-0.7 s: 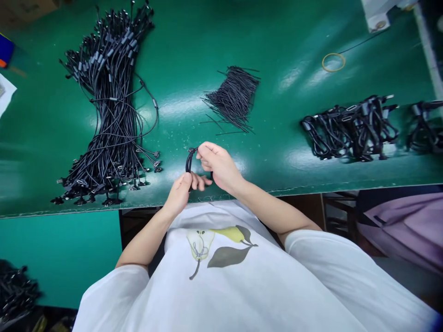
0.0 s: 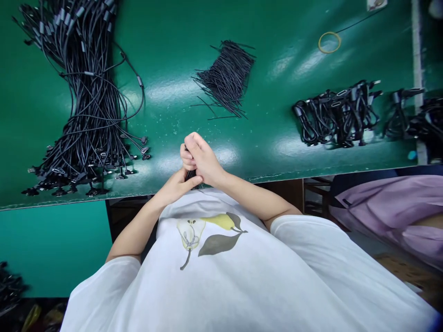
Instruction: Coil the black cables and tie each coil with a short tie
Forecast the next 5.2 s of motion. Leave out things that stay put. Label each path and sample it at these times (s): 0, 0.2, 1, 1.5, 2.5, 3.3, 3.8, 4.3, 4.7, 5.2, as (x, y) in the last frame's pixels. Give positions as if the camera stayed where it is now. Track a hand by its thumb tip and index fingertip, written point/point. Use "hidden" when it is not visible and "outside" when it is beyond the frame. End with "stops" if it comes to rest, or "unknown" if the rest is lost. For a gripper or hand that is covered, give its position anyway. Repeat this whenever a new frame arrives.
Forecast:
black cable: (191, 171) (195, 181) (167, 146) (165, 144) (204, 176) (192, 147) (198, 147) (203, 160) (197, 171) (193, 154)
short black twist tie: hidden hidden hidden hidden hidden (252, 80) (230, 126) (216, 137) (205, 145) (192, 155)
left hand: (202, 177)/(203, 177) (207, 182)/(204, 191) (163, 141)/(171, 148) (160, 140)/(170, 149) (209, 171)/(208, 180) (193, 153)/(194, 160) (199, 151)/(201, 149) (200, 165)/(198, 172) (202, 172)/(199, 175) (193, 155)/(197, 153)
right hand: (185, 134)/(189, 144) (187, 142)/(183, 156) (178, 172)/(181, 151) (177, 165)/(179, 156) (207, 173)/(212, 173) (251, 78)/(253, 80) (233, 120)/(235, 128) (197, 171)/(199, 167) (200, 176)/(204, 174) (197, 159)/(199, 161)

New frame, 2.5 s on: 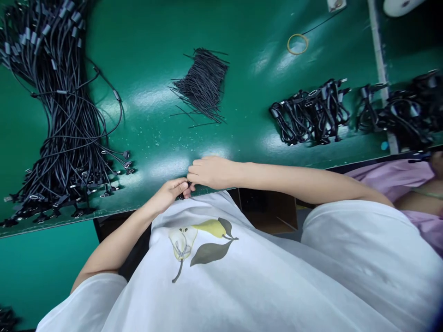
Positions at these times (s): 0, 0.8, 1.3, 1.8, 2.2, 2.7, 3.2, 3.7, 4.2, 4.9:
black cable: (187, 187) (172, 160) (176, 161) (185, 172) (179, 184) (174, 166) (170, 172) (162, 174) (163, 192) (176, 166)
short black twist tie: hidden (227, 88) (207, 136) (195, 147) (185, 157) (174, 168) (169, 171) (163, 174) (168, 170) (176, 166)
left hand: (191, 183)/(191, 191) (173, 167)/(176, 172) (176, 166)/(180, 162) (182, 176)/(182, 183) (183, 185)/(182, 187) (174, 168)/(178, 165) (164, 163)/(173, 162) (153, 162)/(174, 177) (166, 176)/(172, 194) (169, 166)/(174, 154)
right hand: (190, 184)/(195, 182) (225, 86)/(227, 88) (210, 130)/(213, 138) (179, 184)/(182, 179) (182, 189)/(187, 186) (178, 172)/(182, 172) (174, 170)/(180, 174) (168, 171)/(175, 177) (174, 179)/(159, 174) (189, 170)/(187, 175)

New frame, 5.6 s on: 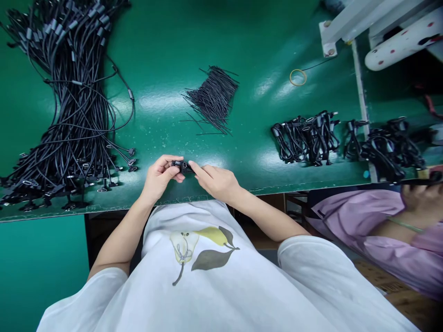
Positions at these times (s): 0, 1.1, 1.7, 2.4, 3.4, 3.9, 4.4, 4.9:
black cable: hidden hidden (70, 163) (174, 81) (169, 102) (166, 170) (143, 153) (149, 147)
left hand: (181, 167)/(183, 159) (68, 147)/(60, 134) (35, 182)/(40, 169) (84, 182)/(104, 180) (98, 162)/(112, 170) (162, 187)/(172, 180) (104, 164)/(117, 173) (136, 172)/(143, 173)
right hand: (199, 176)/(188, 162) (257, 130)/(248, 120) (107, 143)/(109, 147) (255, 83)/(259, 78) (221, 146)/(214, 151) (184, 181)/(189, 181) (215, 150)/(208, 143) (220, 149)/(210, 139)

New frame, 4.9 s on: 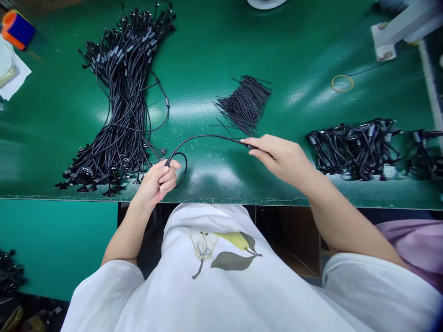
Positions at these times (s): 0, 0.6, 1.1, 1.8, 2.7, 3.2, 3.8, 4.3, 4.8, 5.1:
black cable: (186, 146) (190, 163) (201, 169) (209, 185) (220, 184) (209, 169) (222, 163) (207, 184) (215, 178) (211, 178)
short black twist tie: hidden hidden hidden hidden hidden (257, 125) (221, 169) hidden hidden hidden
left hand: (174, 166)/(179, 168) (192, 170)/(199, 165) (196, 172)/(197, 187) (216, 192)/(218, 200) (224, 185)/(227, 189) (212, 173)/(212, 179) (222, 167)/(226, 160) (217, 181)/(214, 190) (212, 183)/(210, 189) (214, 179)/(215, 183)
right hand: (252, 151)/(241, 142) (219, 189)/(211, 195) (206, 156)/(208, 167) (206, 152)/(199, 167) (218, 156)/(217, 165) (258, 124)/(258, 125) (223, 173)/(221, 176) (209, 182)/(207, 184) (208, 178)/(205, 180) (210, 175)/(208, 178)

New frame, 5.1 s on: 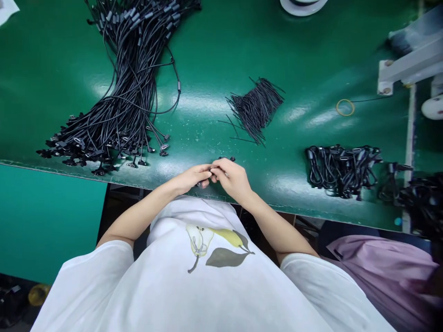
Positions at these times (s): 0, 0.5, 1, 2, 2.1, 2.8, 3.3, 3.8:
black cable: (213, 172) (211, 174) (215, 173) (214, 165) (214, 167) (212, 155) (214, 155) (218, 163)
short black twist tie: hidden hidden hidden hidden hidden (211, 157) (213, 156) (218, 164)
left hand: (216, 174)/(216, 178) (216, 181)/(207, 181) (219, 176)/(213, 176) (212, 167)/(211, 172) (211, 168)/(207, 175) (208, 159)/(210, 154) (214, 159)/(214, 155) (227, 172)/(221, 160)
right hand: (213, 169)/(209, 172) (210, 181)/(210, 179) (212, 174)/(215, 176) (217, 158)/(215, 165) (217, 159)/(215, 165) (212, 159)/(212, 166) (222, 151)/(218, 145) (229, 151)/(222, 146)

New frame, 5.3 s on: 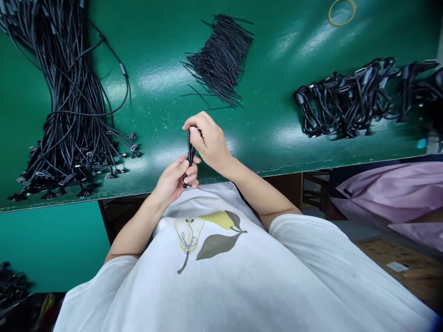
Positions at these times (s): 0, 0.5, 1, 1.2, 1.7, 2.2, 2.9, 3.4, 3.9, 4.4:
black cable: (190, 155) (161, 142) (160, 143) (157, 136) (197, 148) (199, 153) (202, 153) (202, 143) (367, 82) hidden
left hand: (193, 159)/(198, 160) (155, 135)/(166, 143) (158, 138)/(168, 146) (164, 139)/(172, 152) (197, 160)/(199, 170) (202, 160)/(202, 169) (202, 158)/(201, 171) (207, 155)/(207, 164) unknown
right hand: (189, 125)/(181, 128) (170, 171)/(176, 165) (171, 167)/(176, 160) (179, 160)/(186, 153) (183, 144)/(188, 131) (195, 131)/(196, 138) (201, 118)/(201, 130) (201, 135)/(198, 134) (338, 100)/(346, 95) (188, 150)/(183, 143)

